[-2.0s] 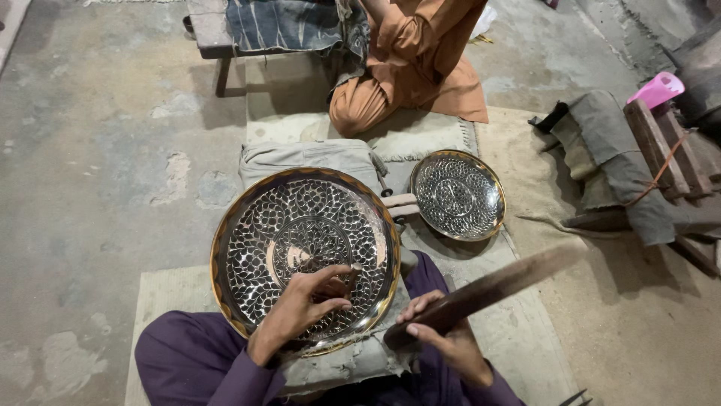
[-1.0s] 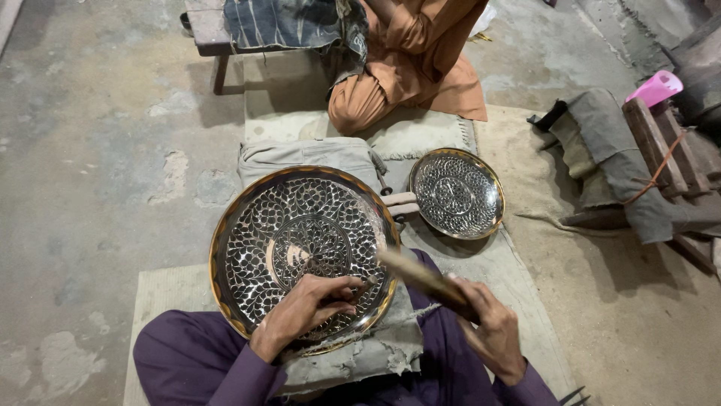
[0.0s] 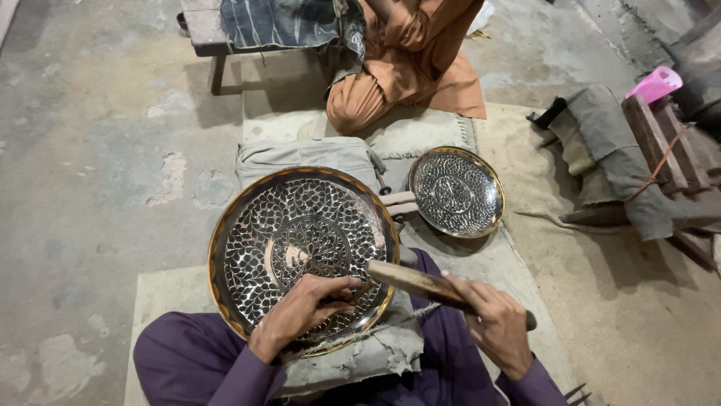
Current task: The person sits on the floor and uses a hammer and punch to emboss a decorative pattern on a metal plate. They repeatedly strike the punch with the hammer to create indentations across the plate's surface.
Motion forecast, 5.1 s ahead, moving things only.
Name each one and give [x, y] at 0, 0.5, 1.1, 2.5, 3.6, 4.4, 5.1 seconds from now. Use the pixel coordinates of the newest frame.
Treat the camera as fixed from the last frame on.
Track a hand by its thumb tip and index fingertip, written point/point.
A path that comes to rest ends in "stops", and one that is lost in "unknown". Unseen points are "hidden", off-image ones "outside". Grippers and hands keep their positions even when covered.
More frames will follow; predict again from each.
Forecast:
right hand: [466, 305]/[453, 276] [467, 317]/[443, 277] [469, 310]/[445, 278] [453, 312]/[449, 286] [465, 321]/[448, 286] [463, 317]/[447, 281] [459, 319]/[447, 281]

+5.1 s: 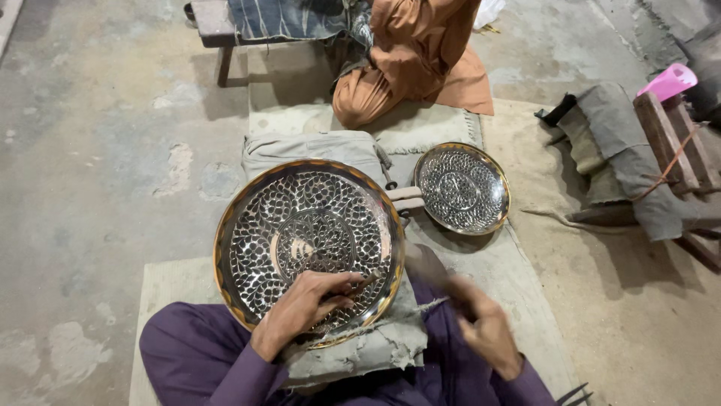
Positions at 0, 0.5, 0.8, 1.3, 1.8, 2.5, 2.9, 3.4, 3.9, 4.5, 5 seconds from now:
wooden mallet stick: [445, 284] [460, 280] [452, 287] [453, 293] [487, 291] [442, 292] stops
right hand: [462, 316]/[450, 277] [462, 308]/[463, 271] [465, 315]/[454, 277] [473, 306]/[456, 273] [405, 334]/[419, 321] [447, 309]/[448, 288] [467, 303]/[456, 278] [465, 305]/[456, 282] [470, 303]/[456, 283] [475, 306]/[456, 281] [465, 296]/[453, 276]

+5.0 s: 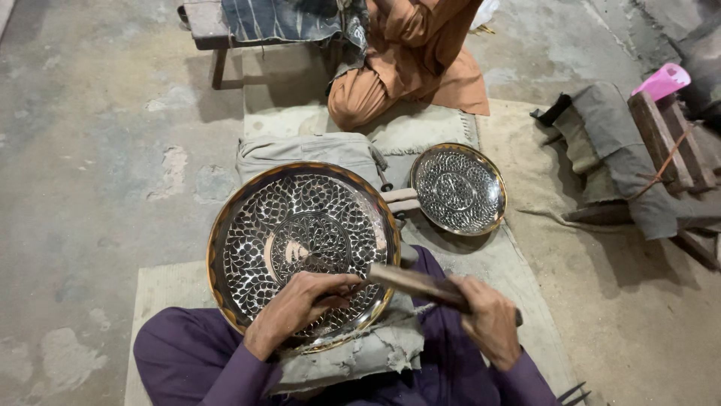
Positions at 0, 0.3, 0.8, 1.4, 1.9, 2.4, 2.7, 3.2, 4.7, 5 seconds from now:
wooden mallet stick: [443, 293] [443, 291] [445, 287] [443, 295] [441, 296] [479, 297] [448, 268] [447, 259] [450, 270] [452, 264]
left hand: [349, 303]/[366, 281] [348, 305]/[362, 278] [347, 306]/[362, 279] [345, 304]/[363, 282] [340, 297]/[358, 279] [353, 302]/[355, 271] [353, 304]/[354, 272] [358, 308]/[359, 277] stops
right hand: [462, 297]/[450, 277] [466, 305]/[452, 276] [462, 311]/[450, 280] [462, 300]/[452, 278] [460, 311]/[449, 287] [422, 321]/[429, 314] [442, 315]/[450, 287] [440, 303]/[442, 276] [465, 280]/[443, 248] [467, 278]/[450, 246]

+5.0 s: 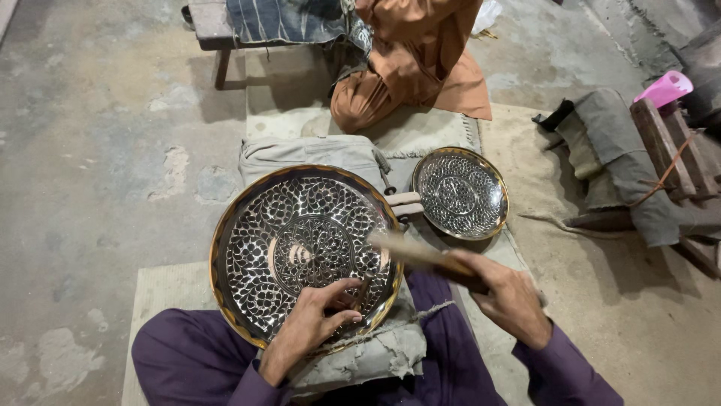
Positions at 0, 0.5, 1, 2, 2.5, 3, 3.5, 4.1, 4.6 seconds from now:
wooden mallet stick: [453, 268] [452, 277] [453, 283] [452, 255] [452, 283] [455, 288] [452, 279] [500, 282] [460, 241]
right hand: [468, 282]/[452, 250] [467, 282]/[450, 254] [466, 287]/[446, 263] [459, 290]/[455, 256] [465, 286]/[451, 264] [473, 293]/[455, 270] [471, 308]/[451, 273] [449, 324]/[464, 286] [452, 293]/[458, 262]

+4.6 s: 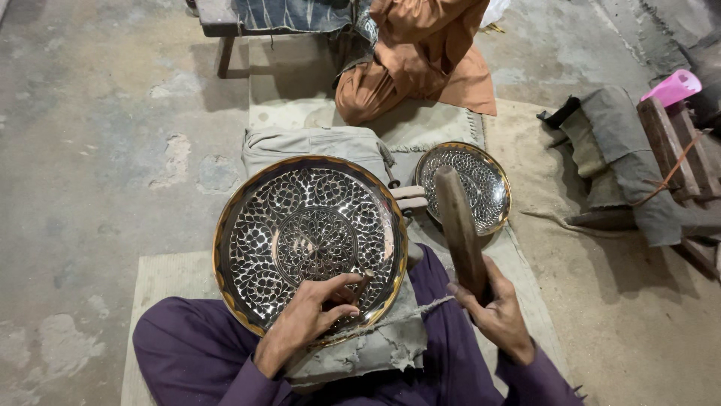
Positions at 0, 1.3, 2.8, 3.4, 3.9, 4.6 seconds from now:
wooden mallet stick: [462, 237] [450, 283] [449, 270] [449, 268] [445, 278] [466, 254]
right hand: [452, 288]/[459, 257] [476, 294]/[450, 257] [472, 284]/[453, 253] [470, 288]/[458, 257] [465, 292]/[459, 267] [459, 292]/[457, 272]

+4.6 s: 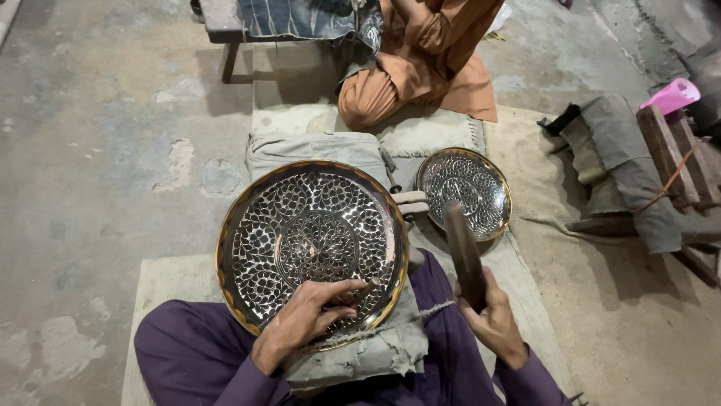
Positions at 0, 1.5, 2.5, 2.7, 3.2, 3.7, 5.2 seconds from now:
wooden mallet stick: [466, 259] [442, 290] [446, 278] [447, 289] [462, 263] [442, 288] [427, 278]
small metal punch: [365, 291] [358, 294] [360, 289] [357, 289] [360, 289] [344, 280] [350, 288]
left hand: [356, 315]/[367, 282] [350, 315]/[359, 282] [347, 312]/[357, 281] [347, 312]/[359, 281] [350, 311]/[359, 279] [338, 298]/[348, 268] [345, 309]/[354, 280]
right hand: [460, 297]/[458, 277] [470, 303]/[450, 278] [469, 303]/[465, 270] [463, 295]/[455, 275] [456, 303]/[461, 269] [467, 308]/[455, 276] [456, 302]/[439, 261]

